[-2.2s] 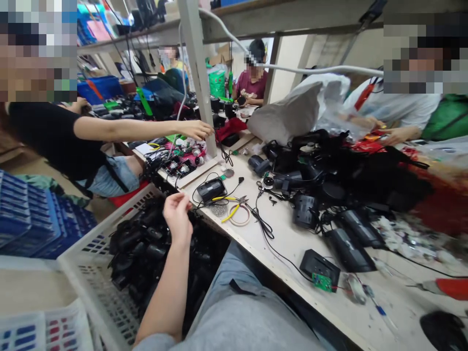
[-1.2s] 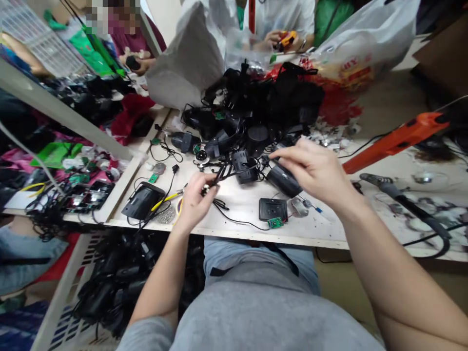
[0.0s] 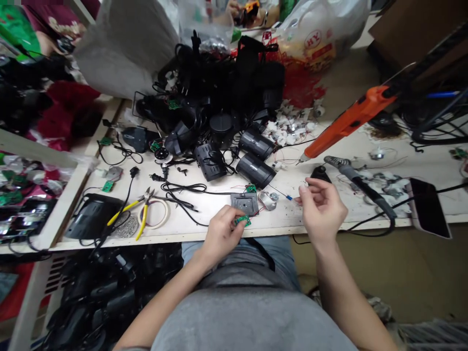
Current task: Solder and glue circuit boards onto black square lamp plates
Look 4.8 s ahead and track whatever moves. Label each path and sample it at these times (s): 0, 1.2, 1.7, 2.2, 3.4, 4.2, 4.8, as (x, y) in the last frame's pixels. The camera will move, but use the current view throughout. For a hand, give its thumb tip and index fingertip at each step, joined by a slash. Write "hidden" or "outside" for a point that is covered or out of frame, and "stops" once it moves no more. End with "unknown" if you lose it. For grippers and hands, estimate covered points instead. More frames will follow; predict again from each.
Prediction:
soldering iron: (363, 186) (363, 186) (363, 186) (343, 266) (300, 254) (301, 257) (303, 265)
white round LED board: (268, 200) (241, 207) (247, 206) stops
left hand: (243, 219)/(245, 217) (242, 218)/(234, 210) (246, 219)/(236, 213) (249, 223)/(239, 214) stops
right hand: (303, 185)/(306, 180) (252, 206)/(242, 200) (332, 185)/(365, 175) (305, 240)/(305, 227) (272, 235)/(266, 228) (271, 235)/(266, 228) (272, 243)/(267, 236)

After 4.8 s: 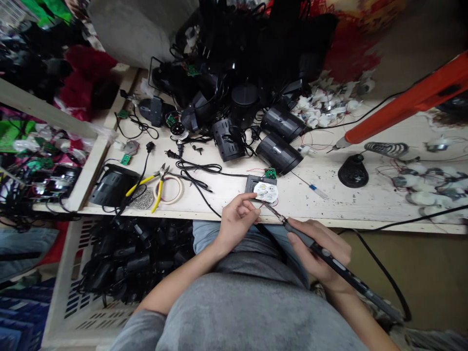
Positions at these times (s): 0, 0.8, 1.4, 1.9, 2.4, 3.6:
soldering iron: (329, 258) (270, 216) (267, 214) (271, 206) (312, 260) (302, 255)
small green circuit board: hidden (239, 209) (239, 198) (243, 200) (238, 199) (239, 199)
left hand: (263, 210)/(257, 196) (241, 193)/(234, 181) (237, 211)/(235, 201) (244, 212)/(241, 205) (240, 213)/(240, 193) (242, 215)/(243, 192)
right hand: (291, 231)/(288, 223) (248, 212)/(254, 197) (245, 194)/(242, 185) (247, 192)/(246, 185) (281, 237)/(262, 221) (272, 235)/(258, 226)

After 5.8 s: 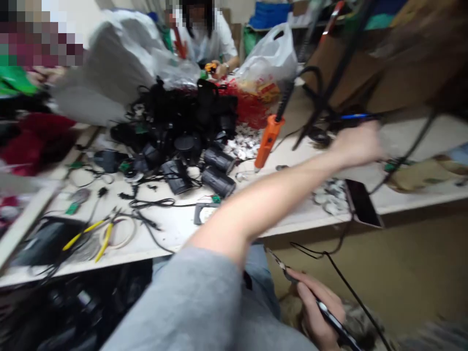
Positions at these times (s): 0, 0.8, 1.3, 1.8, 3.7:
soldering iron: (318, 304) (277, 270) (256, 251) (253, 241) (311, 253)
left hand: (378, 145)/(366, 158) (126, 231)/(127, 231) (189, 188)/(196, 186) (181, 169)/(189, 172) unknown

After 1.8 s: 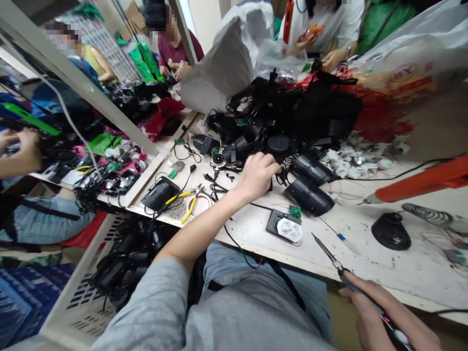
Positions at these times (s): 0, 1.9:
soldering iron: (369, 297) outside
right hand: (353, 289)/(347, 277) outside

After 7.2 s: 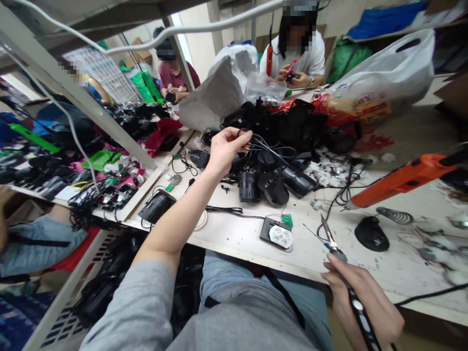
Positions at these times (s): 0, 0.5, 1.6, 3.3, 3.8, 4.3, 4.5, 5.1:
soldering iron: (350, 291) (351, 281) (338, 263) (310, 255) (308, 250) (306, 246) (305, 244) (290, 246)
black cylindrical lamp housing with cord: (272, 188) (277, 185) (271, 200) stops
left hand: (255, 129)/(243, 136) (291, 115)/(282, 119) (248, 153)/(247, 137) (202, 132)/(200, 135) (212, 151)/(214, 139) (185, 159)/(186, 159) (182, 160)/(181, 161) (175, 187)/(172, 181)
right hand: (327, 268)/(327, 255) (327, 265)/(331, 253) (321, 250)/(315, 244) (297, 246)/(291, 241) unknown

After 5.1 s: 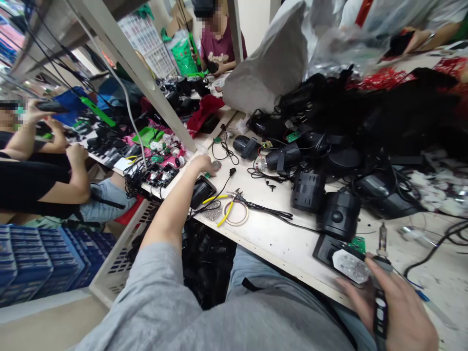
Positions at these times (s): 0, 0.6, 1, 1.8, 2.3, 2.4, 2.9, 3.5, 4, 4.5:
soldering iron: (381, 291) (381, 295) (391, 294) (422, 325) (405, 336) (398, 331) (405, 344) outside (432, 334) (404, 312)
black square lamp plate: (333, 253) (335, 254) (336, 253) (354, 268) (366, 273) (363, 272) (363, 273) (374, 279) (366, 273) (363, 271)
white round LED board: (350, 265) (350, 265) (351, 266) (372, 282) (375, 282) (371, 280) (373, 282) (385, 291) (378, 285) (366, 277)
green circuit board with black power cord: (358, 245) (358, 245) (358, 245) (352, 249) (338, 296) (337, 293) (351, 305) (346, 320) (325, 310) (328, 306)
left hand: (214, 172)/(212, 165) (206, 161)/(203, 159) (280, 207)/(280, 206) (301, 236)/(301, 236) (292, 249)/(293, 247) (291, 248)/(292, 246) (327, 293)/(323, 286) (362, 308)/(365, 310) (356, 293)/(345, 288) (354, 287)/(339, 282)
right hand: (342, 278)/(376, 255) (343, 272)/(374, 259) (352, 276)/(380, 261) (374, 294)/(410, 284) (358, 296)/(403, 294) (353, 292)/(393, 287) (365, 296)/(383, 295) (388, 316)/(410, 319) (382, 304)/(410, 292) (361, 286)/(389, 277)

